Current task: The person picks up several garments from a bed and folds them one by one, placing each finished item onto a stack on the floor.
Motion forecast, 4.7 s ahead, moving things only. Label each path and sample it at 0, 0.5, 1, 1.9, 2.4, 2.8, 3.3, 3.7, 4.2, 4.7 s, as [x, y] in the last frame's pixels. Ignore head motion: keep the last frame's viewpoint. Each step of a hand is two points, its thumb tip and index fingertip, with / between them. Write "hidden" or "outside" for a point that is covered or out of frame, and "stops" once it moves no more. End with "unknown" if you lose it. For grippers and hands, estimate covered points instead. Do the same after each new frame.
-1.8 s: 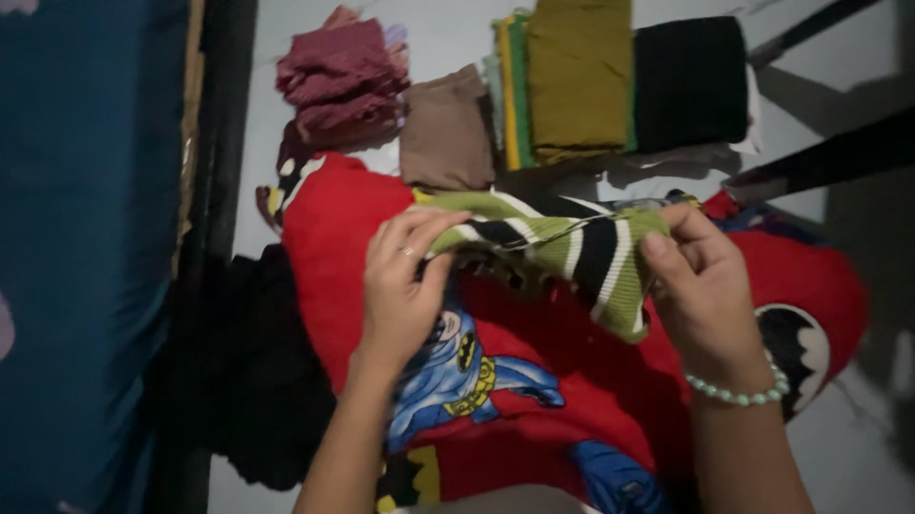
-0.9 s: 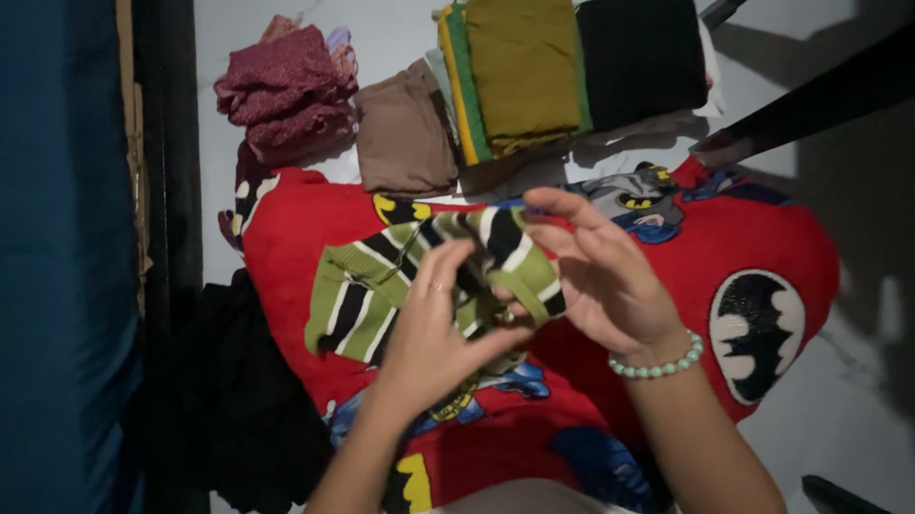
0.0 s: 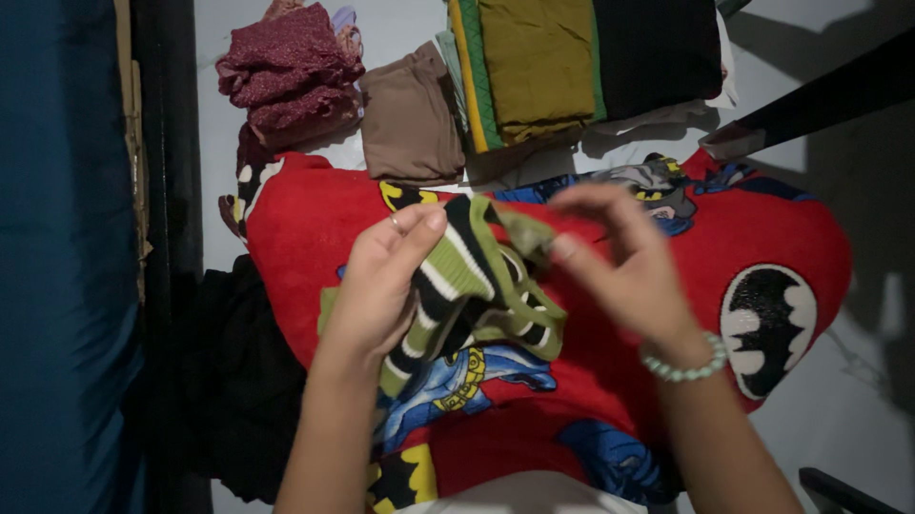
green striped tank top: [465, 286] [467, 272] [484, 232] [489, 236] [562, 326] [502, 277] [496, 240] [570, 232] [554, 231] [500, 233]
left hand: [433, 215]/[456, 215] [413, 219]/[406, 194] [383, 222]/[397, 209] [377, 263]/[377, 234] [493, 253]/[493, 233] [427, 236]/[474, 225] [525, 267]/[480, 172] [457, 272]/[464, 237] [475, 227]/[490, 238] [380, 215]/[416, 190]
right hand: [551, 249]/[551, 203] [548, 232]/[534, 231] [608, 182]/[595, 172] [599, 205]/[557, 199] [605, 277]/[549, 264] [564, 215]/[538, 228] [560, 244]/[549, 231] [699, 212]/[679, 206] [661, 233]/[653, 229] [664, 221]/[655, 200]

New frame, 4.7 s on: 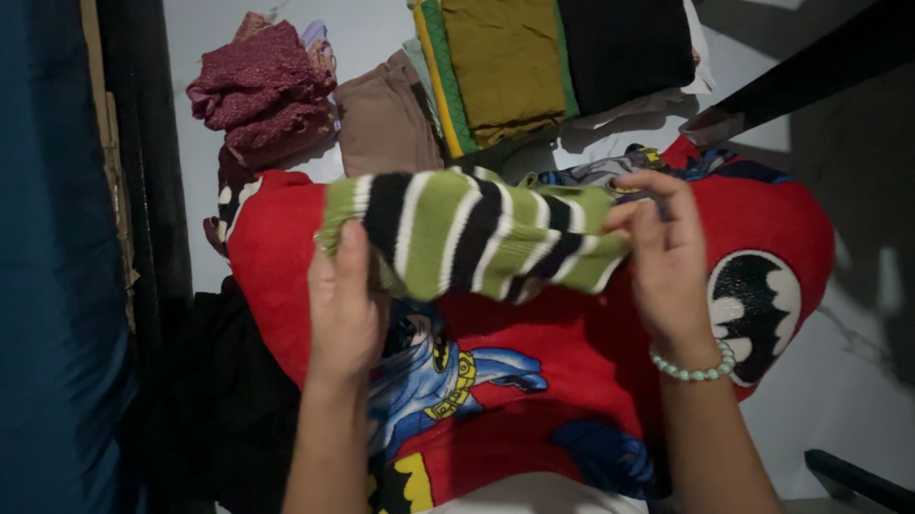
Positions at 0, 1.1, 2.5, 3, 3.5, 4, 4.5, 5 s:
green striped tank top: [472, 236] [453, 277] [479, 261] [445, 269] [472, 236] [444, 243] [448, 236] [566, 223]
left hand: [348, 227]/[383, 199] [394, 283]/[413, 277] [383, 302]/[400, 285] [304, 287]/[322, 260] [285, 250]/[309, 230] [293, 253]/[323, 240] [490, 233]/[543, 239] [391, 271]/[397, 243]
right hand: [636, 210]/[626, 190] [574, 226]/[572, 205] [642, 192]/[628, 190] [640, 181]/[630, 178] [737, 187]/[723, 160] [658, 187]/[656, 150] [530, 256]/[544, 216] [838, 145]/[844, 133]

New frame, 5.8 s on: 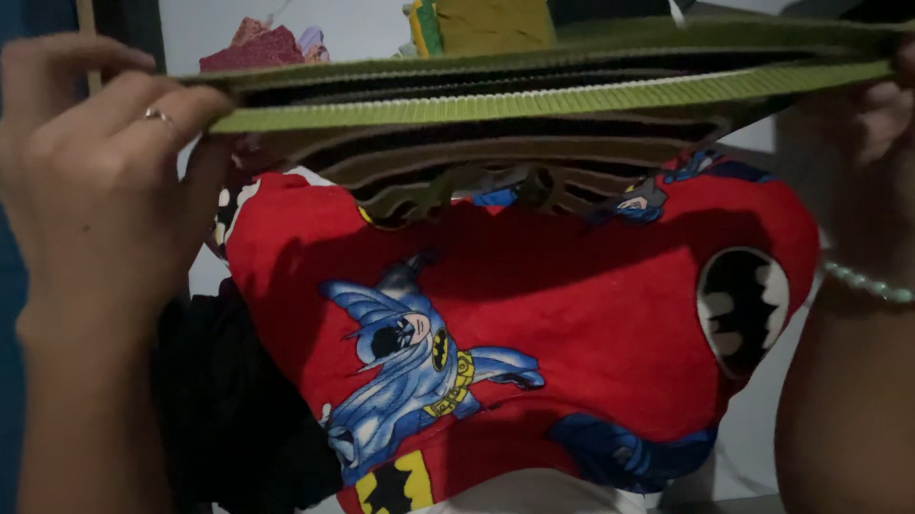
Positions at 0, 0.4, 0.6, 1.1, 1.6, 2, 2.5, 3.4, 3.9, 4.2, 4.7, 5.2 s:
green striped tank top: [515, 128] [483, 239] [467, 319] [467, 334] [465, 334] [463, 334] [462, 345] [466, 331] [469, 331] [470, 333] [467, 327] [450, 301]
left hand: [183, 146]/[203, 118] [257, 343]/[260, 338] [331, 452]/[340, 450] [353, 322]/[337, 297] [347, 319]/[328, 321] [320, 344]/[318, 325] [347, 250]/[335, 246] [353, 288]/[327, 278] [351, 322]/[339, 317] [343, 314]/[338, 309] [372, 281]/[347, 238] [324, 261]/[328, 223]
right hand: [823, 84]/[809, 60] [727, 231]/[715, 216] [629, 377]/[616, 374] [563, 276]/[559, 258] [554, 298]/[559, 279] [583, 290]/[585, 278] [408, 248]/[412, 237] [555, 234]/[573, 233] [573, 274]/[582, 247] [586, 278]/[591, 263] [547, 275]/[547, 248] [577, 224]/[574, 197]

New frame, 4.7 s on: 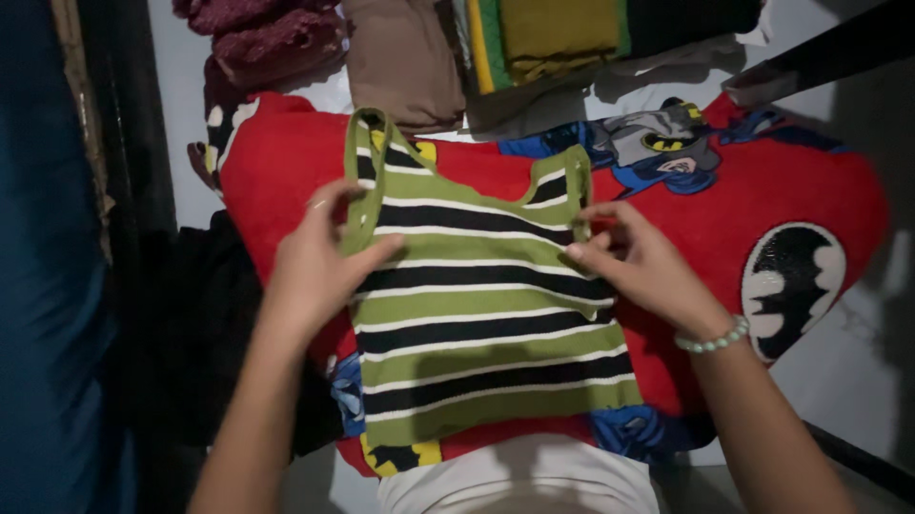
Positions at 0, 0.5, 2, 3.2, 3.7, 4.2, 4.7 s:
green striped tank top: [486, 300] [472, 272] [391, 70] [413, 282] [415, 277] [417, 279] [272, 120]
left hand: [387, 242]/[361, 191] [336, 217]/[341, 174] [193, 98]/[223, 58] [318, 252]/[279, 206] [206, 213]/[190, 195] [262, 197]/[276, 207] outside
right hand: [578, 250]/[579, 220] [622, 197]/[621, 166] [690, 102]/[669, 93] [536, 219]/[529, 212] [516, 182]/[520, 183] [523, 193]/[517, 184] outside

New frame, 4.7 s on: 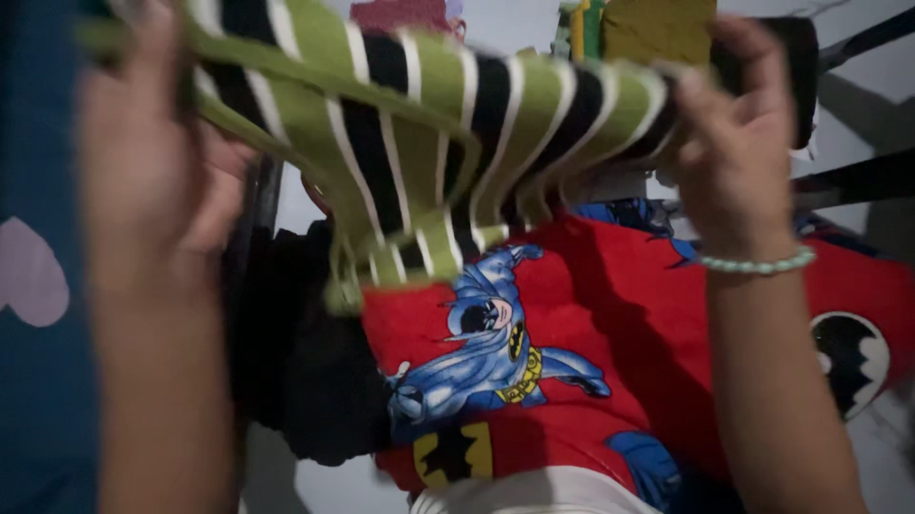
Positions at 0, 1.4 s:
green striped tank top: [429, 143] [440, 244]
left hand: [151, 32]/[207, 31] [384, 336]/[368, 325]
right hand: [685, 89]/[724, 19] [564, 289]/[563, 272]

